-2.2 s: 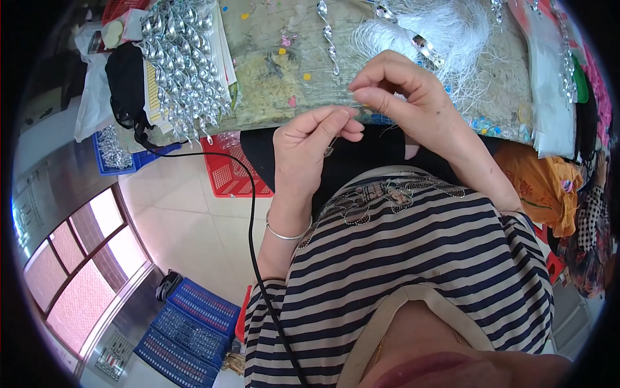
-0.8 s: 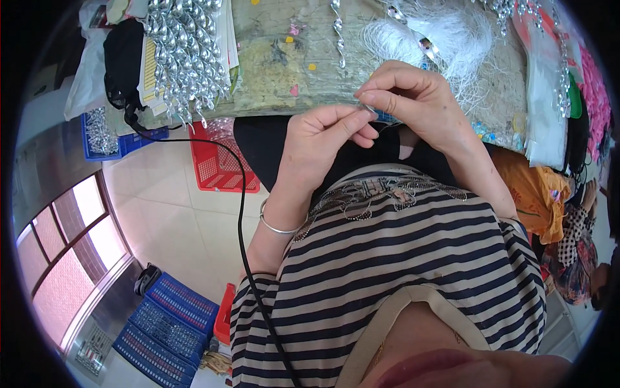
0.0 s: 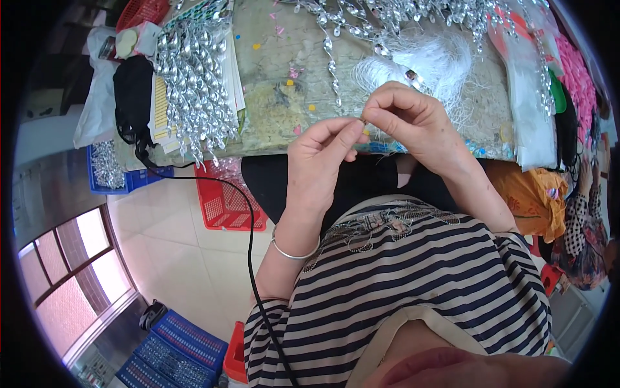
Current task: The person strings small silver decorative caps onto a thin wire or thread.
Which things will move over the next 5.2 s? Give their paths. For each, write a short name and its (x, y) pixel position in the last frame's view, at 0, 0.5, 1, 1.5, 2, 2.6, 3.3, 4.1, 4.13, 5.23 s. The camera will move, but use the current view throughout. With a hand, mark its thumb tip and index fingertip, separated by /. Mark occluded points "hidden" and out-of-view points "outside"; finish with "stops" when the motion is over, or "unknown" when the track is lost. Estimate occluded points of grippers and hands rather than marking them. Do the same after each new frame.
thin white thread: (363, 122) (368, 123) (376, 139) (385, 140) (398, 141) (406, 141) (382, 147) (374, 145) (373, 145) (372, 152)
left hand: (357, 130)/(360, 121) (359, 133)/(361, 127) (366, 150)/(369, 144) (377, 149)/(380, 145) (391, 147)/(392, 143) (395, 145)/(396, 144) (374, 153)/(376, 152) (370, 152)/(371, 146) (369, 152)/(370, 147) (371, 161)/(372, 160)
right hand: (372, 117)/(369, 117) (394, 112)/(381, 119) (391, 132)/(378, 136) (395, 137)/(391, 138) (409, 133)/(401, 135) (413, 148)/(404, 134) (396, 147)/(393, 141) (393, 154)/(392, 151) (389, 159)/(391, 154) (377, 146)/(370, 142)

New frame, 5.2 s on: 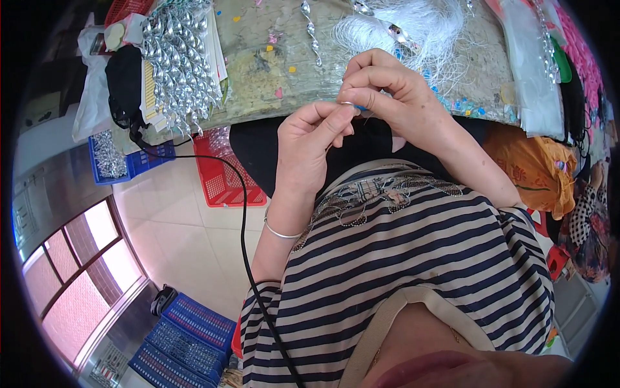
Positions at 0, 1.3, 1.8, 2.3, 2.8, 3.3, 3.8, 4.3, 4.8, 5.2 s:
thin white thread: (348, 103) (337, 98) (334, 100) (343, 99) (346, 96) (340, 98) (345, 96) (347, 97) (348, 99) (349, 111)
left hand: (347, 112)/(350, 112) (335, 110)/(335, 104) (328, 106)/(331, 102) (334, 106)/(338, 103) (335, 106)/(339, 103) (336, 107)/(340, 103) (340, 106)/(343, 99) (344, 106)/(343, 99) (329, 113)/(332, 110) (328, 128)/(334, 127)
right hand: (353, 96)/(345, 93) (347, 103)/(348, 93) (347, 101)/(340, 98) (356, 108)/(347, 94) (357, 101)/(346, 89) (348, 90)/(341, 91) (352, 85)/(344, 92) (354, 86)/(346, 93) (386, 41)/(383, 54) (366, 63)/(374, 80)

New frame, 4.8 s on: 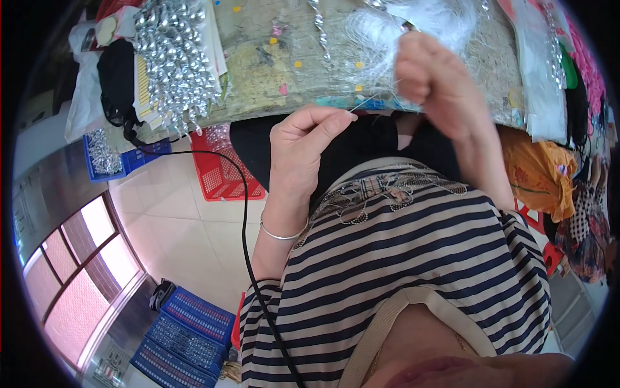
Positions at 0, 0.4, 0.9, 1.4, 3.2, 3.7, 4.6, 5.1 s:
silver spiral ornament: hidden (332, 149) (335, 140) (137, 54) hidden hidden hidden hidden
silver spiral ornament: (319, 22) (319, 22) (319, 22) (319, 22) (302, 58) (246, 137) (266, 190) (264, 207)
silver spiral ornament: (379, 5) (379, 5) (379, 5) (379, 5) (341, 16) (283, 71) (275, 59) (297, 74)
thin white thread: (366, 102) (365, 114) (378, 92) hidden hidden hidden hidden hidden
left hand: (344, 115)/(347, 112) (340, 129)/(346, 128) (317, 173)/(324, 163) (151, 61)/(139, 51) (297, 16)/(290, 2) (224, 82)/(232, 77) (264, 133)/(262, 124) (266, 160)/(264, 149)
right hand: (411, 43)/(406, 57) (388, 65)/(395, 83) (442, 12)/(433, 22) (367, 55)/(357, 51) (379, 30)/(377, 14) (309, 34)/(294, 26) (294, 53)/(280, 47) (333, 6)/outside

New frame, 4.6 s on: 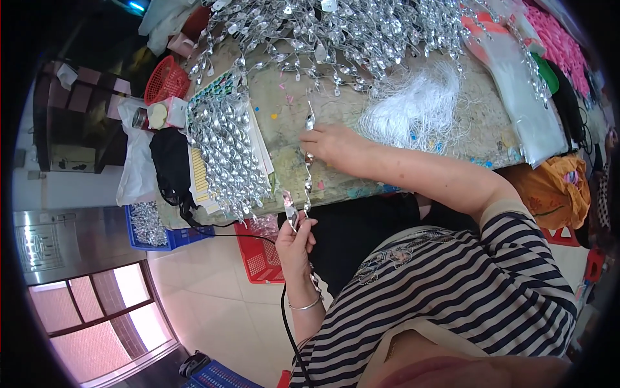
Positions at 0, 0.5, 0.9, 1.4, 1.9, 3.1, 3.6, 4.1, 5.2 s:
silver spiral ornament: (310, 267) (308, 281) (311, 279) (321, 257) (316, 224) (393, 181) (367, 217) (354, 219) (380, 232)
silver spiral ornament: (309, 160) (327, 170) (319, 167) (299, 143) (286, 113) (286, 130) stops
thin white thread: hidden hidden hidden (423, 105) (437, 114) (405, 188) (384, 229) (388, 220) (387, 238)
left hand: (306, 220)/(304, 213) (309, 242)/(307, 233) (308, 242)/(307, 234) (303, 206)/(299, 200) (297, 168)/(292, 164) (397, 194)/(394, 169) (378, 232)/(377, 231) (365, 223)/(366, 222) (383, 238)/(384, 238)
right hand: (323, 154)/(311, 149) (345, 107)/(339, 96) (350, 100)/(349, 106) (437, 98)/(427, 99) (456, 110)/(442, 110) (404, 200)/(400, 204) (399, 232)/(393, 238) (414, 220)/(408, 222) (396, 240)/(392, 238)

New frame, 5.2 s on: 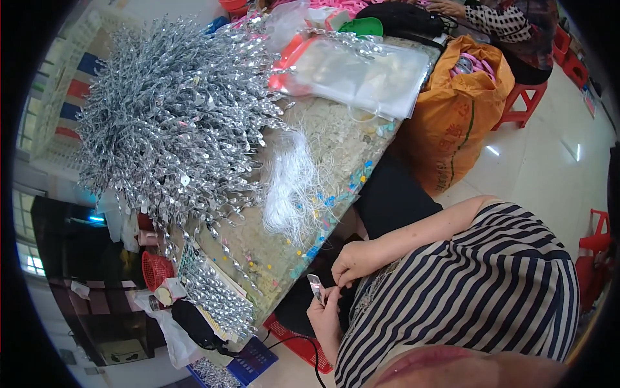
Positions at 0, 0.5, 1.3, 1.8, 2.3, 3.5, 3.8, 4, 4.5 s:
thin white thread: (338, 288) (341, 281) (328, 268) (306, 286) stops
left hand: (335, 290)/(338, 289) (341, 293)/(342, 293) (323, 293)/(320, 280) (319, 300)/(305, 285) (319, 304)/(304, 289) (321, 307)/(307, 292) (323, 306)/(309, 292) (327, 305)/(310, 290) (334, 306)/(313, 290)
right hand: (343, 285)/(343, 285) (344, 272)/(346, 271) (337, 262)/(339, 261) (313, 282)/(313, 281) (309, 280)/(310, 278) (312, 282)/(312, 279) (312, 285)/(311, 281) (313, 289)/(310, 286) (317, 292)/(315, 286)

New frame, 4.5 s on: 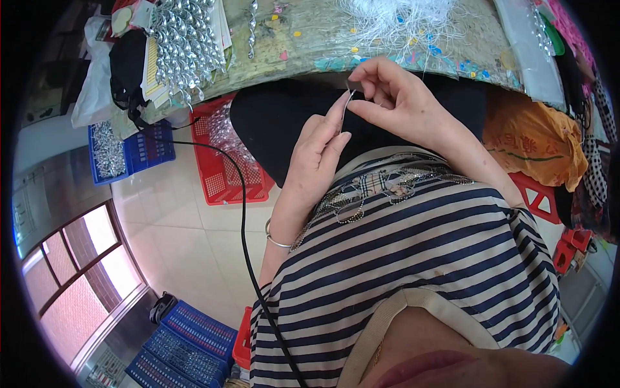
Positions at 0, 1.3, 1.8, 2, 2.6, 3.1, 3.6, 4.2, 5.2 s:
silver spiral ornament: (346, 109) (285, 159) (273, 172) (267, 178) (270, 178) (272, 176) (273, 174) (273, 176) (272, 179)
thin white thread: (349, 83) (346, 107) (348, 90) (345, 79) (356, 88) (359, 100) (360, 85) (361, 87) (362, 98)
left hand: (347, 139)/(344, 98) (292, 131)/(294, 125) (328, 107)/(332, 98) (342, 90)/(346, 85) (352, 105)/(359, 101) (360, 110)/(365, 109) (355, 91)/(358, 84) (356, 98)/(360, 91) (359, 106)/(364, 101)
right hand: (356, 104)/(359, 95) (403, 88)/(401, 89) (372, 73)/(366, 77) (361, 73)/(358, 72) (362, 73)/(358, 76) (358, 89)/(355, 88) (364, 72)/(360, 77) (374, 82)/(359, 79) (370, 94)/(356, 85)

